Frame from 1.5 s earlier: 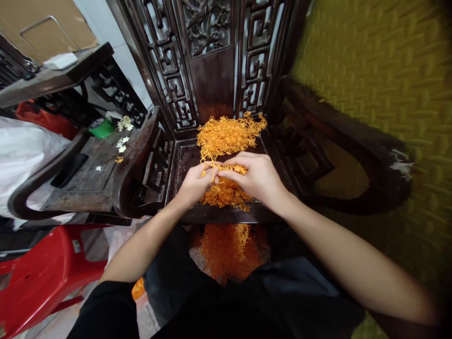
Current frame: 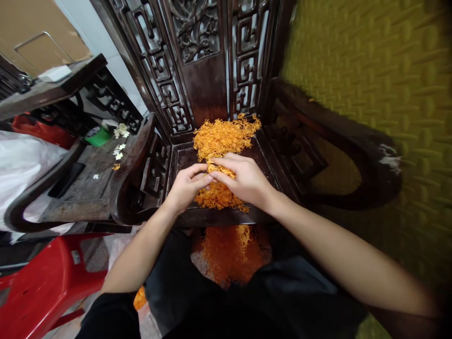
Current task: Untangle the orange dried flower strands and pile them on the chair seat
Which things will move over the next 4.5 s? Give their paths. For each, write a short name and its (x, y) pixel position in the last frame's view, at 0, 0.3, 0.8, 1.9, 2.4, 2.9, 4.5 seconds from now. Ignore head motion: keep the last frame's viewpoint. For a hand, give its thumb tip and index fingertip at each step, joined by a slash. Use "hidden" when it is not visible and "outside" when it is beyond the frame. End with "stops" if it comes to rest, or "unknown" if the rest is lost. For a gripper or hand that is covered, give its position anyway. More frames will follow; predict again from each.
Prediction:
orange dried flower strand: (213, 169) (213, 166) (211, 171) (194, 172) (143, 170) (226, 254) hidden
left hand: (218, 177)/(213, 171) (212, 176)/(208, 176) (215, 176)/(211, 171) (200, 162)/(200, 169) (137, 159)/(146, 168) (233, 256)/(227, 250) unknown
right hand: (214, 172)/(208, 164) (231, 155)/(232, 159) (215, 177)/(210, 170) (206, 176)/(204, 177) (240, 150)/(239, 153) (212, 182)/(210, 162) (196, 171)/(203, 168)

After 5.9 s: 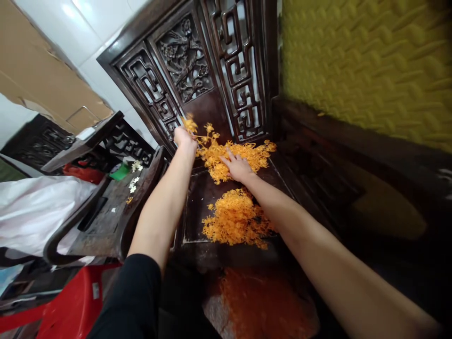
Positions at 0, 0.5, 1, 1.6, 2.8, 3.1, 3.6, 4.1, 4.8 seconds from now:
orange dried flower strand: hidden (72, 100) (170, 241) (187, 236) (170, 223) (195, 236) (191, 218) (172, 248) (186, 262)
right hand: (229, 174)/(220, 156) (232, 165)/(222, 155) (179, 223)/(185, 206) (215, 212)/(212, 201) (228, 207)/(231, 219) (192, 229)/(196, 228) (217, 208)/(227, 211) (235, 176)/(233, 187) (235, 172)/(244, 179)

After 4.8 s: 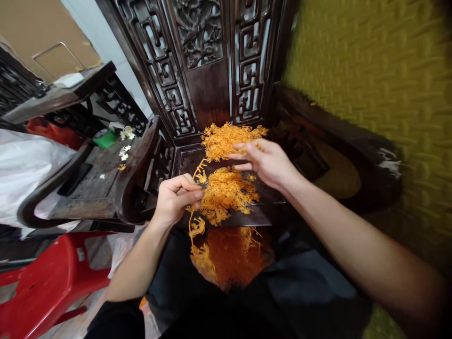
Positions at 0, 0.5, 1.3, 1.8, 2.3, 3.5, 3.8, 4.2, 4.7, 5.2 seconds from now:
orange dried flower strand: (198, 207) (180, 207) (209, 223) (202, 284) (186, 297) (208, 218) (200, 203) (204, 209) (207, 219) (196, 178)
left hand: (204, 195)/(197, 192) (190, 188)/(183, 188) (220, 185)/(216, 191) (219, 313)/(212, 317) (237, 310)/(235, 301) (217, 204)/(216, 210) (207, 196)/(202, 205) (216, 197)/(209, 206) (217, 197)/(203, 213) (188, 171)/(195, 184)
right hand: (243, 138)/(247, 147) (227, 147)/(235, 158) (211, 174)/(199, 174) (240, 150)/(236, 149) (223, 189)/(211, 181) (203, 195)/(210, 195) (214, 171)/(222, 172) (203, 186)/(212, 184) (203, 184)/(211, 181) (222, 177)/(215, 184)

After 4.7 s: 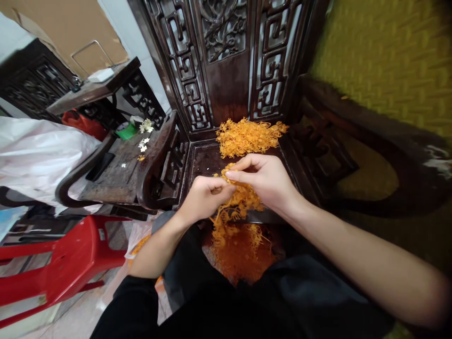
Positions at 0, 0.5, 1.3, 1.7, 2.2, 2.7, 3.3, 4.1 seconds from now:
orange dried flower strand: (225, 207) (217, 167) (207, 169) (211, 174) (231, 178) (218, 209) (216, 209) (218, 188)
left hand: (236, 187)/(220, 201) (209, 160)/(214, 174) (201, 162)/(199, 173) (209, 171)/(211, 170) (234, 189)/(230, 196) (232, 196)/(215, 213) (229, 193)/(213, 208) (216, 177)/(211, 195)
right hand: (223, 173)/(230, 171) (244, 166)/(235, 173) (215, 205)/(225, 210) (246, 152)/(237, 157) (237, 149)/(241, 165) (292, 108)/(292, 130) (225, 181)/(226, 175) (239, 165)/(237, 169)

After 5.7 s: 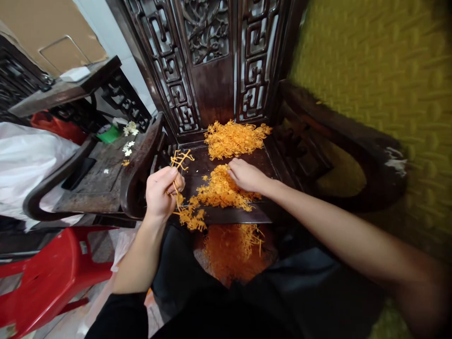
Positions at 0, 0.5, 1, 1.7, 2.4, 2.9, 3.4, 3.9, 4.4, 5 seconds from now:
orange dried flower strand: (184, 190) (176, 191) (214, 191) (215, 201) (216, 194) (205, 191) (204, 196) (196, 180) (209, 186) (211, 178)
left hand: (180, 168)/(175, 188) (167, 160)/(173, 177) (157, 172)/(170, 167) (215, 198)/(214, 200) (216, 194)/(212, 202) (198, 181)/(196, 190) (196, 184)/(192, 193) (185, 167)/(187, 175) (202, 184)/(211, 187) (221, 181)/(215, 184)
right hand: (230, 171)/(231, 173) (214, 182)/(208, 171) (212, 174)/(217, 189) (221, 184)/(216, 178) (229, 178)/(219, 178) (259, 142)/(258, 138) (230, 166)/(232, 163) (218, 187)/(215, 193) (219, 179)/(231, 186) (214, 183)/(227, 189)

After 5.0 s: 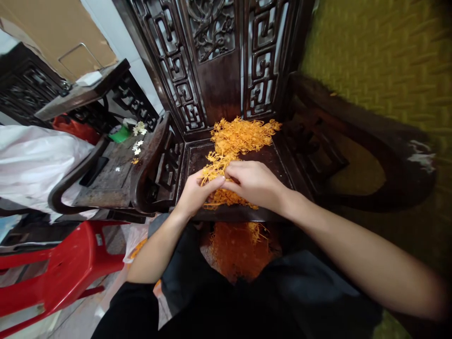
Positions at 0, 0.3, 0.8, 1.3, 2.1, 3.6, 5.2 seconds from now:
orange dried flower strand: (215, 174) (214, 178) (169, 161) (202, 170) (211, 179) stops
left hand: (224, 177)/(219, 181) (224, 177)/(220, 182) (182, 152)/(177, 165) (212, 169)/(205, 181) (215, 189)/(208, 194) (219, 193)/(213, 200) unknown
right hand: (218, 180)/(231, 185) (216, 186)/(227, 188) (217, 186)/(230, 195) (214, 184)/(207, 181) (226, 164)/(230, 183) (227, 168)/(234, 177) (225, 166)/(223, 165)

